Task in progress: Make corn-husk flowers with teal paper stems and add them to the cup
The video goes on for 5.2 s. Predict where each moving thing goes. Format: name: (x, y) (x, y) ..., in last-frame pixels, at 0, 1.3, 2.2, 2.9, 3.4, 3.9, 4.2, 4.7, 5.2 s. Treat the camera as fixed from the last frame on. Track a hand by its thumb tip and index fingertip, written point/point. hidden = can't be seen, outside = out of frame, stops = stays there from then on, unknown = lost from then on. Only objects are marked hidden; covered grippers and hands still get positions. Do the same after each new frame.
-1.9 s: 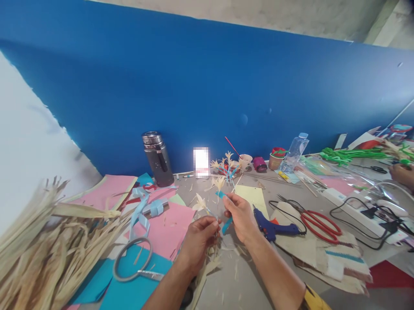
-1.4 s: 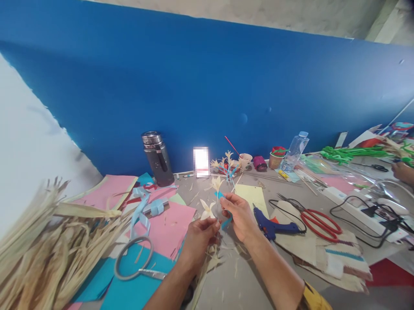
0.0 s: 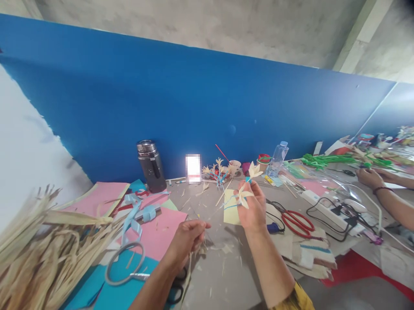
corn-husk flower sprig with two blooms: (246, 189) (224, 203) (192, 221) (191, 222) (192, 221) (202, 215) (204, 210) (206, 211) (211, 206)
teal paper strip: (233, 205) (229, 205) (204, 221) (208, 230) (212, 235) (216, 230) (218, 229) (213, 232) (213, 225)
left hand: (207, 221)/(208, 232) (207, 219)/(209, 211) (196, 214)/(196, 214) (195, 213)/(193, 217) (197, 214)/(195, 216) (205, 234)/(209, 228) (206, 233)/(209, 230) (205, 226)/(209, 228) (204, 227)/(208, 229)
right hand: (245, 183)/(246, 188) (225, 201)/(227, 203) (194, 216)/(198, 220) (194, 219)/(198, 220) (196, 219)/(197, 220) (204, 207)/(206, 208) (208, 202)/(211, 206) (203, 216)/(204, 218) (207, 208)/(210, 211)

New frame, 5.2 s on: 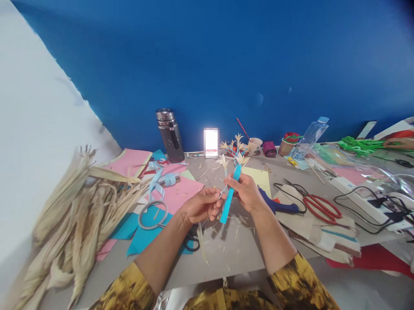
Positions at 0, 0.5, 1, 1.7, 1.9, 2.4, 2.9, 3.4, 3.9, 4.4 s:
corn-husk flower sprig with two blooms: (228, 177) (225, 178) (221, 178) (209, 176) (209, 177) (213, 177) (214, 179) (216, 181) (219, 182) (220, 182)
teal paper strip: (230, 195) (228, 196) (226, 197) (227, 209) (226, 217) (221, 214) (218, 216) (218, 221) (221, 224) (221, 224)
blue hot glue gun: (273, 205) (273, 205) (273, 205) (273, 205) (273, 205) (273, 205) (269, 204) (255, 216) stops
left hand: (221, 195)/(224, 198) (222, 190)/(222, 195) (224, 190)/(219, 194) (218, 183)/(213, 189) (221, 186)/(214, 191) (225, 190)/(217, 192) (225, 194)/(218, 193) (228, 196)/(221, 197) (230, 199)/(225, 198) (232, 201)/(226, 200)
right hand: (225, 179)/(227, 183) (221, 182)/(222, 184) (223, 177)/(220, 181) (221, 183)/(219, 183) (221, 190)/(221, 184) (256, 199)/(250, 192) (281, 210)/(272, 202) (265, 221)/(253, 209) (262, 220)/(250, 210) (262, 219)/(250, 209)

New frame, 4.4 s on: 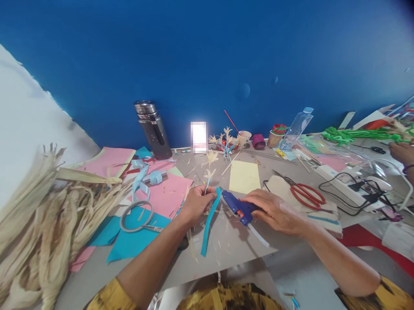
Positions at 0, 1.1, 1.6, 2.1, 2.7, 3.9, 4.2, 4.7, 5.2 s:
corn-husk flower sprig with two blooms: (208, 177) (205, 172) (211, 173) (212, 170) (213, 171) (201, 192) (204, 192) (204, 189) (205, 193)
teal paper strip: (210, 220) (210, 216) (223, 198) (223, 194) (220, 193) (226, 212) (220, 222) (210, 220) (205, 226)
blue hot glue gun: (240, 208) (256, 194) stops
left hand: (220, 195)/(215, 195) (217, 189)/(212, 191) (212, 183)/(215, 188) (215, 184)/(214, 188) (213, 185)/(213, 186) (207, 182)/(201, 183) (207, 181)/(202, 184) (201, 178)/(199, 184) (207, 182)/(205, 189)
right hand: (250, 212)/(239, 203) (214, 188)/(216, 193) (224, 170)/(226, 174) (223, 166)/(223, 168) (222, 166)/(223, 169) (206, 182)/(207, 185) (210, 185)/(204, 184) (208, 180)/(206, 180) (207, 183)/(211, 181)

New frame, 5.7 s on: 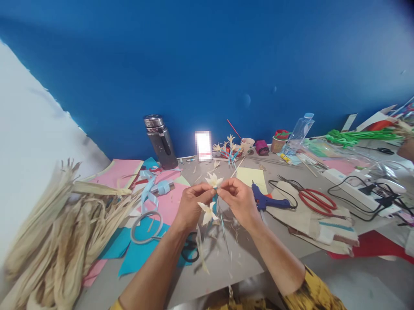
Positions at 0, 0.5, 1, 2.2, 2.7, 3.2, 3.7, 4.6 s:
corn-husk flower sprig with two blooms: (212, 201) (213, 204) (221, 210) (212, 202) (229, 206) (228, 210) (219, 202) (224, 199)
teal paper strip: (215, 210) (227, 229) (235, 216) (219, 194) (213, 227) (209, 226) (208, 220) (209, 223)
left hand: (216, 191)/(214, 195) (216, 194)/(212, 195) (216, 203)/(215, 200) (218, 192)/(215, 195) (222, 201)/(220, 203) (223, 204)/(222, 205) (222, 195)/(217, 200) (228, 198)/(222, 203)
right hand: (218, 190)/(221, 189) (215, 195)/(217, 202) (216, 205)/(217, 210) (216, 196)/(219, 197) (219, 197)/(222, 196) (221, 197)/(219, 198) (221, 197)/(223, 194) (226, 190)/(227, 192)

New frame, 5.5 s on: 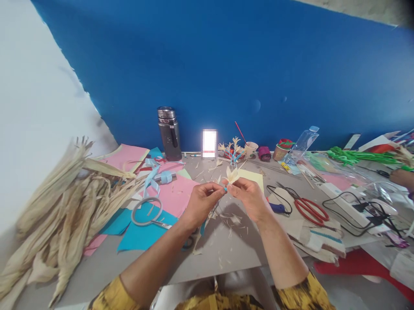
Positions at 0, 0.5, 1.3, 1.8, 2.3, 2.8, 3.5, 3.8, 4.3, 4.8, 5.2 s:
corn-husk flower sprig with two blooms: (226, 189) (232, 184) (231, 199) (239, 203) (241, 208) (239, 202) (240, 204) (237, 203) (236, 211) (233, 205) (234, 200)
teal paper strip: (207, 217) (221, 194) (224, 233) (218, 222) (217, 227) (227, 206) (235, 218) (234, 216) (230, 225) (231, 221) (227, 213)
left hand: (229, 190)/(225, 197) (219, 193)/(219, 189) (238, 209)/(235, 208) (230, 208)/(229, 214) (235, 221)/(231, 225) (224, 194)/(221, 194) (236, 205)/(228, 199) (234, 209)/(225, 200) (228, 218)/(229, 211) (228, 209)/(225, 203) (229, 207)/(219, 201)
right hand: (226, 187)/(226, 190) (232, 185)/(232, 189) (238, 196)/(238, 200) (234, 197)/(228, 200) (240, 204)/(233, 207) (232, 194)/(227, 191) (232, 198)/(225, 197) (228, 198)/(227, 199) (230, 205)/(223, 209) (228, 207)/(221, 198) (226, 202)/(226, 195)

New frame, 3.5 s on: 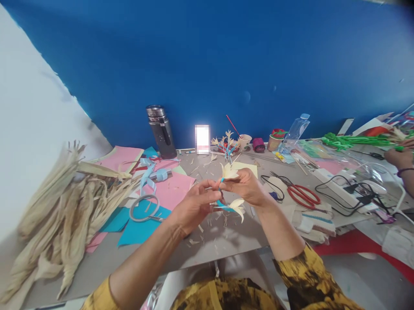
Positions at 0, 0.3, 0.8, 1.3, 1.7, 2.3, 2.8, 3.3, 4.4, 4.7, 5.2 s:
corn-husk flower sprig with two blooms: (228, 193) (226, 193) (225, 199) (223, 194) (223, 190) (222, 188) (223, 192) (225, 193) (233, 201) (232, 200) (228, 207)
teal paper strip: (223, 206) (224, 205) (219, 214) (220, 210) (217, 203) (208, 205) (221, 218) (224, 220) (226, 210) (205, 213) (210, 227)
left hand: (224, 194)/(218, 190) (224, 199)/(215, 191) (217, 206)/(219, 201) (218, 199)/(215, 194) (218, 197)/(210, 192) (214, 194)/(207, 194) (217, 200)/(208, 196) (215, 204)/(215, 212) (223, 209)/(221, 215) (222, 209)/(221, 210) (223, 220)/(224, 226)
right hand: (219, 187)/(214, 188) (217, 188)/(217, 190) (217, 194)/(212, 199) (216, 197)/(211, 189) (215, 192)/(216, 186) (216, 187)/(218, 182) (216, 193)/(218, 187) (221, 194)/(224, 189) (226, 205)/(227, 197) (226, 202)/(229, 196) (222, 211)/(223, 203)

